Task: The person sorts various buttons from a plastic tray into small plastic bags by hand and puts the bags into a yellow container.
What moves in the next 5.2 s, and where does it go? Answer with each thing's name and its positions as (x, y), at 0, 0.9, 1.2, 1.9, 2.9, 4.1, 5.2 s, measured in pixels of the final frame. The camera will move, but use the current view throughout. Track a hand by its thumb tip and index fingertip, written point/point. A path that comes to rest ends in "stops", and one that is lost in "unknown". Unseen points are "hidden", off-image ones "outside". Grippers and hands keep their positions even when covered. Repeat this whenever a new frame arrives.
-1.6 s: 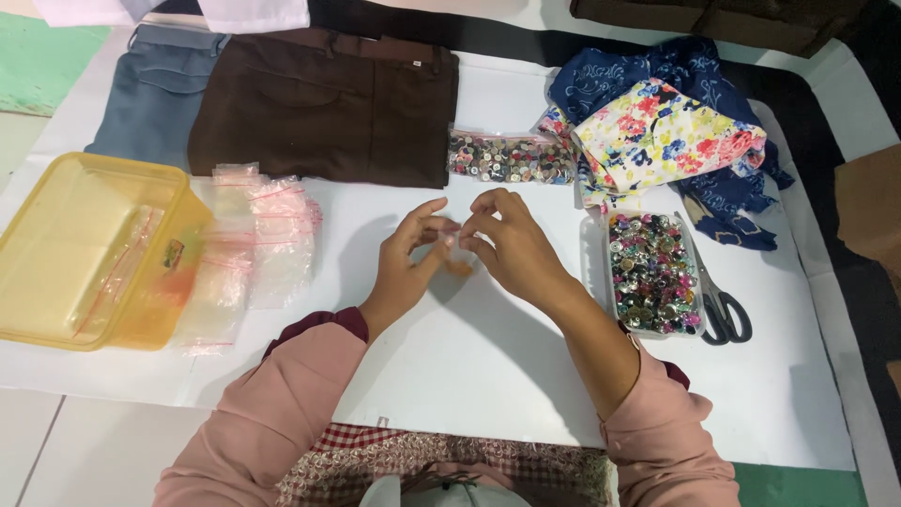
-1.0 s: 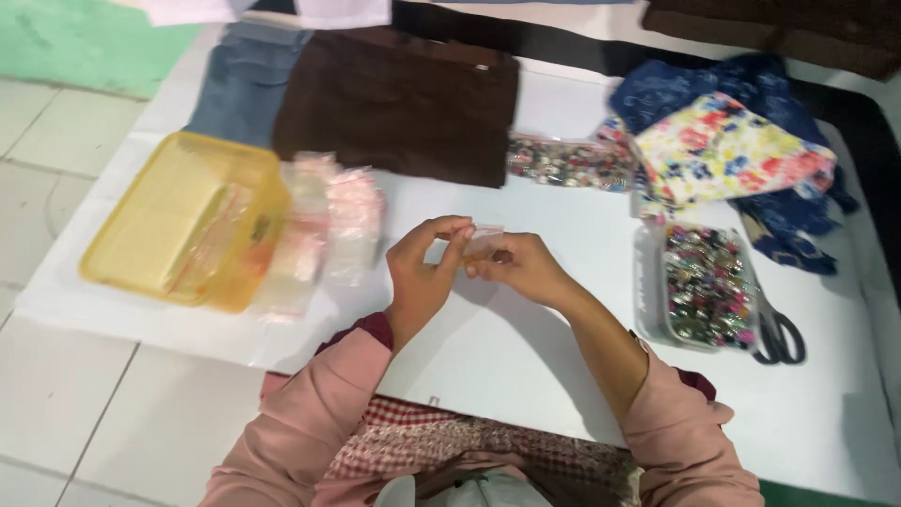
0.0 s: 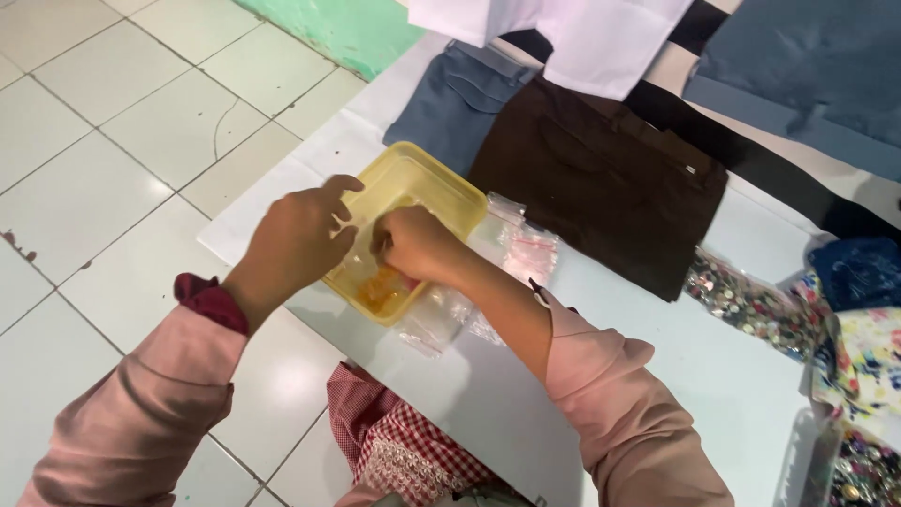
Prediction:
dark round button: hidden hidden hidden hidden outside (704, 395) (711, 397)
left hand: (345, 235)/(357, 192) (386, 240)/(387, 228) (577, 303)/(579, 284) outside outside (679, 381)/(684, 377) (848, 494)/(852, 483)
right hand: (376, 261)/(374, 253) (420, 244)/(421, 235) (569, 334)/(569, 326) outside outside (707, 401)/(705, 397) outside

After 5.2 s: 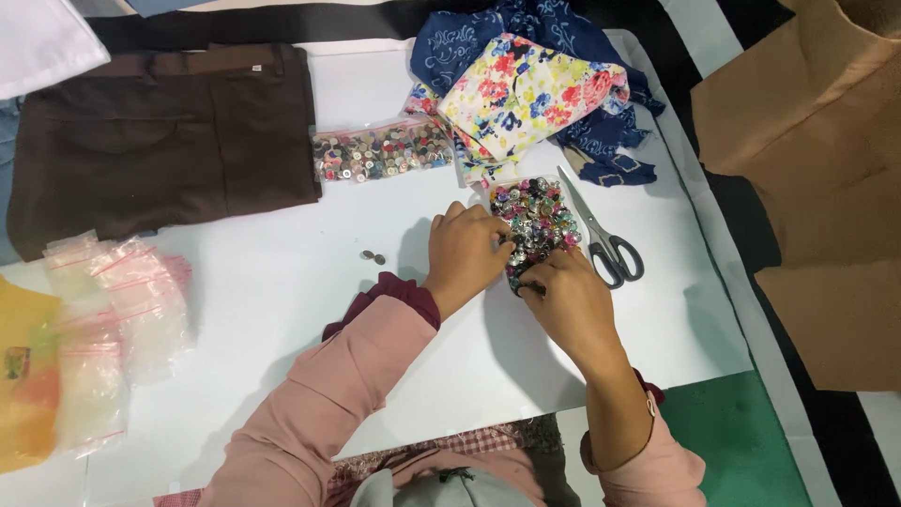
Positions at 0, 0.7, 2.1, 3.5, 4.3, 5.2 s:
dark round button: hidden (419, 240) (369, 266) stops
dark round button: hidden (507, 255) (379, 265) stops
dark round button: hidden hidden hidden (392, 265) (364, 275) (371, 275)
dark round button: hidden hidden hidden (441, 271) (384, 267) (387, 269)
left hand: (506, 246)/(505, 235) (412, 250)/(409, 243) (454, 286)/(458, 276) (386, 274)/(386, 270) (361, 280)/(343, 265) (521, 279)/(520, 270)
right hand: (524, 296)/(527, 287) (509, 262)/(513, 257) (508, 267)/(508, 255) (443, 277)/(453, 272) (391, 266)/(392, 261) (573, 270)/(573, 260)

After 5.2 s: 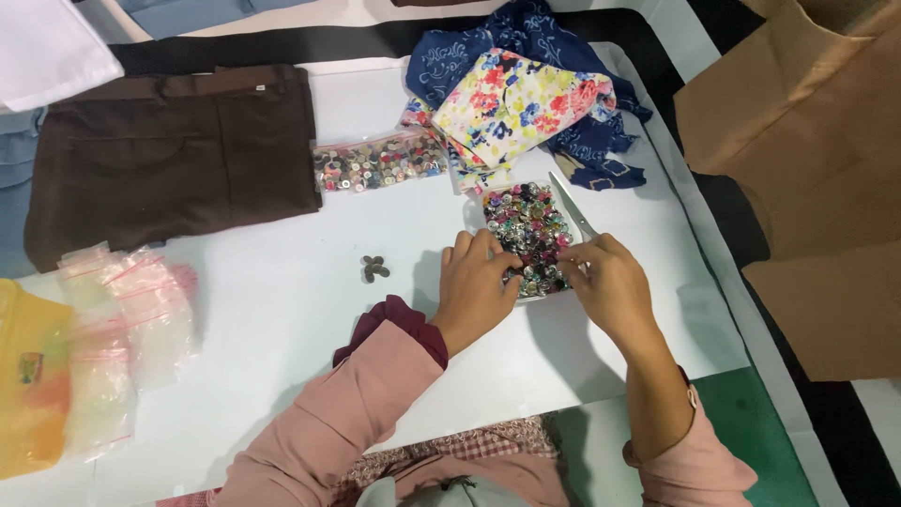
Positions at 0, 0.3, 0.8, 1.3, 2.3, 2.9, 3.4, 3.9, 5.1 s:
small clear zip bag: hidden hidden hidden hidden hidden hidden hidden (74, 429) (112, 403)
dark round button: hidden hidden hidden (408, 274) (369, 285) stops
dark round button: hidden hidden hidden (439, 261) (384, 279) stops
left hand: (515, 279)/(513, 270) (516, 275)/(513, 269) (513, 273)/(512, 269) (403, 282)/(400, 278) (362, 295)/(359, 289) (354, 293)/(355, 274) (230, 334)/(203, 293) (88, 457)/(69, 435) (118, 438)/(109, 435)
right hand: (565, 268)/(565, 259) (551, 263)/(555, 255) (547, 262)/(550, 257) (441, 265)/(442, 258) (392, 284)/(389, 273) (401, 277)/(379, 262) (285, 314)/(255, 299) (125, 417)/(82, 420) (135, 357)/(119, 358)

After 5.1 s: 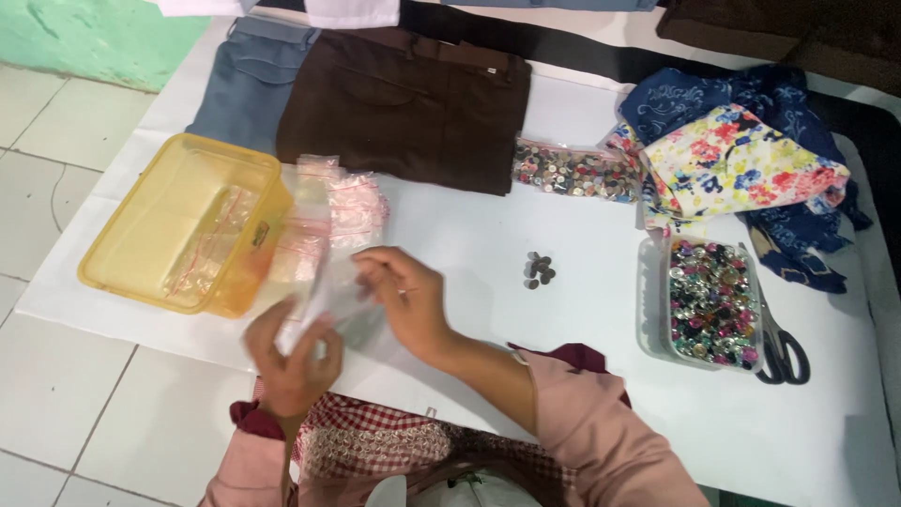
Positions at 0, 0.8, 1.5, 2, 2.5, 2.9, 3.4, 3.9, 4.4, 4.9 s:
small clear zip bag: (332, 293) (536, 252) (526, 258) (524, 262) (514, 251) (514, 244) (514, 243) (527, 259) (513, 240) (514, 243)
left hand: (315, 323)/(320, 318) (544, 238)/(539, 240) (518, 241)/(516, 258) (546, 281)/(540, 242) (532, 271)/(531, 231) (535, 259)/(530, 222) (538, 263)/(532, 225) (550, 281)/(546, 237) (538, 253)/(524, 216) (541, 260)/(529, 220)
right hand: (367, 263)/(355, 259) (573, 239)/(573, 222) (545, 259)/(537, 254) (536, 269)/(536, 262) (550, 257)/(546, 240) (554, 262)/(535, 254) (550, 261)/(545, 257) (547, 254)/(546, 251) (556, 256)/(550, 244) (542, 266)/(540, 260)

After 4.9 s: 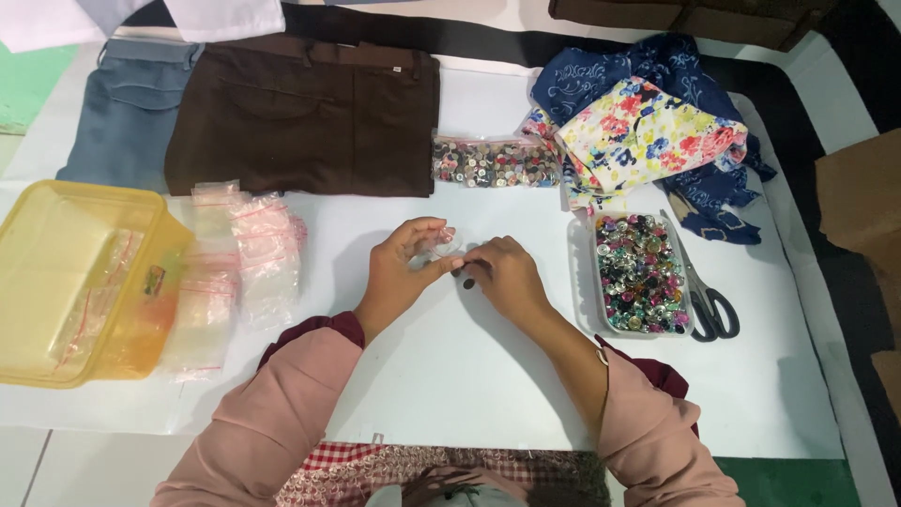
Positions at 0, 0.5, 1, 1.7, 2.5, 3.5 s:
small clear zip bag: (431, 249) (443, 259) (435, 255) (431, 247) (427, 248) (448, 261)
left hand: (461, 262)/(443, 223) (469, 275)/(456, 236) (464, 270)/(450, 229) (462, 262)/(443, 222) (455, 260)/(438, 220) (469, 277)/(459, 237)
right hand: (470, 266)/(467, 261) (468, 249)/(464, 243) (486, 274)/(480, 262) (483, 247)/(477, 243) (469, 309)/(460, 274) (463, 260)/(463, 241)

